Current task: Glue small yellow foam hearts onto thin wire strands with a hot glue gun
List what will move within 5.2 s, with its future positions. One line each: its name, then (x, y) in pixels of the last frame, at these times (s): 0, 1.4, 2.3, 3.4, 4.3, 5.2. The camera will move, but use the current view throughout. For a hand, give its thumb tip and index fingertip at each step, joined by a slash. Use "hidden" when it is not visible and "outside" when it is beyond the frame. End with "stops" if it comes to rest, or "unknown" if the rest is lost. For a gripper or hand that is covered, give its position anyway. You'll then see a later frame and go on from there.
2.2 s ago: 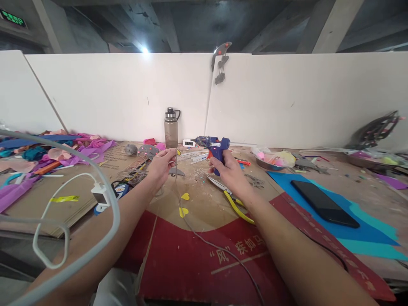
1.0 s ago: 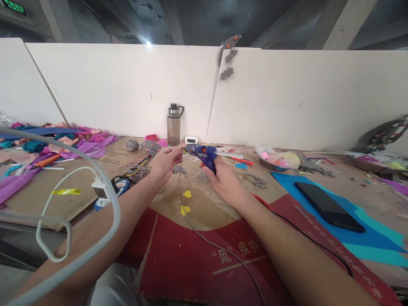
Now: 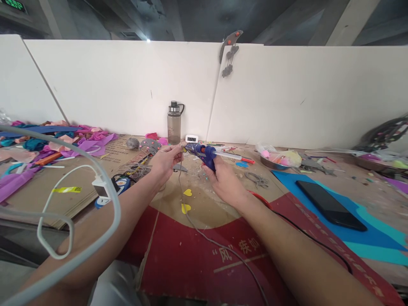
blue hot glue gun: (204, 152) (212, 149) (202, 157) (239, 171) stops
thin wire strand with small yellow tip: (183, 152) (181, 151) (179, 150) (198, 159) stops
left hand: (185, 146)/(182, 150) (181, 146)/(178, 148) (180, 145)/(177, 147) (197, 157)/(197, 157) (203, 157)/(200, 159) (200, 153)/(198, 158)
right hand: (206, 165)/(203, 160) (209, 160)/(210, 160) (208, 166)/(203, 156) (199, 161)/(204, 156) (206, 157)/(207, 162) (205, 157)/(205, 163)

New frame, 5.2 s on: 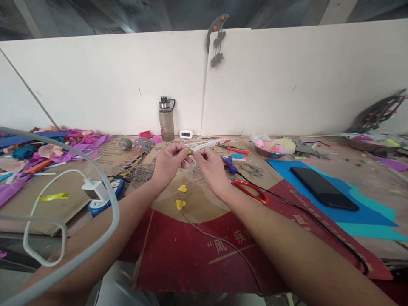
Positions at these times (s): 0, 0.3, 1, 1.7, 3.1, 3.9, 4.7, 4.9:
blue hot glue gun: (229, 164) (229, 164) (229, 164) (229, 164) (229, 164) (221, 159) (198, 145) (197, 145)
thin wire strand with small yellow tip: (190, 154) (191, 154) (192, 156) (192, 158) (169, 141) (175, 147) (170, 144) (170, 145)
left hand: (190, 149)/(189, 153) (191, 149)/(189, 154) (193, 151)/(191, 154) (193, 152)/(192, 157) (169, 137)/(167, 140) (175, 141)/(173, 144) (171, 139)/(169, 144) (171, 139)/(170, 145)
right hand: (195, 152)/(196, 158) (196, 152)/(197, 159) (197, 153)/(196, 156) (197, 157)/(197, 159) (191, 165)/(191, 179) (223, 162)/(224, 164) (200, 158)/(198, 145) (199, 159)/(196, 147)

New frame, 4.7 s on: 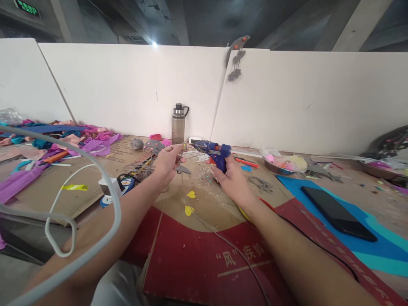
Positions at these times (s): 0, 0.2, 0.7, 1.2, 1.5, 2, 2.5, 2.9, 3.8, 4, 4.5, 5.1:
blue hot glue gun: (215, 152) (215, 153) (214, 153) (214, 153) (213, 154) (213, 154) (213, 154) (213, 155) (215, 154) (208, 160) (226, 160) (243, 178)
thin wire strand with small yellow tip: (184, 149) (185, 149) (186, 149) (186, 149) (188, 149) (188, 149) (188, 150) (187, 150) (188, 149) (185, 150) (191, 152) (200, 161)
left hand: (186, 144)/(183, 149) (187, 144)/(184, 149) (188, 145)/(186, 148) (187, 144)/(186, 150) (187, 145)/(187, 150) (188, 145)/(188, 150) (189, 145)/(188, 151) (188, 145)/(186, 151) (188, 146)/(187, 150) (186, 146)/(184, 151) (191, 147)/(189, 152) (199, 157)/(198, 157)
right hand: (214, 165)/(213, 153) (213, 166)/(211, 154) (213, 166)/(211, 158) (213, 166)/(210, 159) (213, 166)/(210, 161) (213, 166)/(213, 163) (213, 167)/(212, 162) (213, 167)/(212, 163) (212, 167)/(211, 161) (210, 169)/(207, 162) (225, 168)/(226, 169) (198, 165)/(204, 158)

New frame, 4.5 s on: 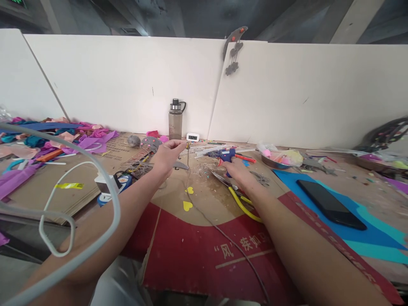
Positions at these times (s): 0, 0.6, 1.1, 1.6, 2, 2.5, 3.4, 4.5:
blue hot glue gun: (224, 156) (240, 171) stops
thin wire strand with small yellow tip: (188, 148) (197, 156) (203, 158) (204, 160) (201, 158) (203, 158) (201, 159) (204, 157)
left hand: (188, 143)/(187, 148) (196, 153)/(195, 153) (204, 156)/(203, 152) (207, 156)/(203, 158) (203, 155)/(199, 156) (207, 155)/(202, 156) stops
right hand: (222, 163)/(223, 165) (195, 161)/(201, 154) (209, 153)/(209, 156) (209, 152)/(210, 158) (207, 155)/(208, 161) (208, 154)/(205, 158) (205, 160)/(206, 163) (204, 157)/(212, 156)

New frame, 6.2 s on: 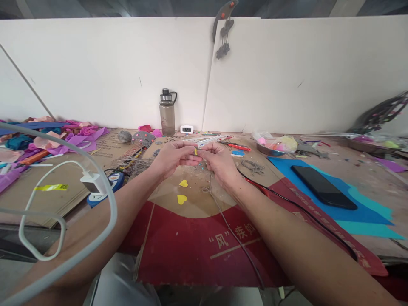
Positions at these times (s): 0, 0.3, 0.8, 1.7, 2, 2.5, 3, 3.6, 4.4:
blue hot glue gun: (230, 160) (230, 160) (230, 160) (230, 160) (230, 160) (230, 160) (230, 160) (211, 147) (225, 132)
thin wire strand with small yellow tip: (196, 152) (192, 153) (193, 152) (153, 129) (140, 125) (165, 132) (188, 143) (182, 141) (178, 140)
left hand: (197, 148)/(199, 148) (195, 149)/(193, 150) (195, 149)/(193, 149) (156, 130)/(155, 132) (140, 127)/(138, 128) (166, 130)/(164, 133) (187, 145)/(186, 144) (183, 138)/(179, 143) (179, 138)/(176, 143)
right hand: (197, 150)/(203, 151) (194, 153)/(197, 153) (196, 151)/(197, 153) (208, 141)/(206, 150) (214, 138)/(214, 146) (211, 150)/(208, 150) (191, 151)/(196, 138) (215, 146)/(213, 154) (219, 146)/(220, 143)

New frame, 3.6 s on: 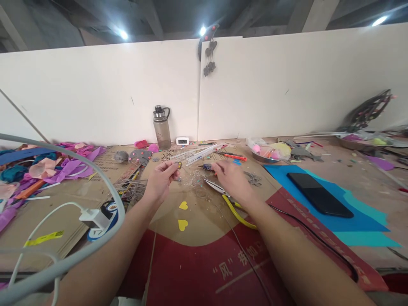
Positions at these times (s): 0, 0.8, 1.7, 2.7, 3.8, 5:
blue hot glue gun: (209, 167) (221, 152) (200, 164) stops
right hand: (212, 165)/(211, 172) (216, 165)/(217, 161) (202, 176)/(199, 170) (201, 176)/(200, 167) (202, 176)/(199, 166) (202, 176)/(201, 169)

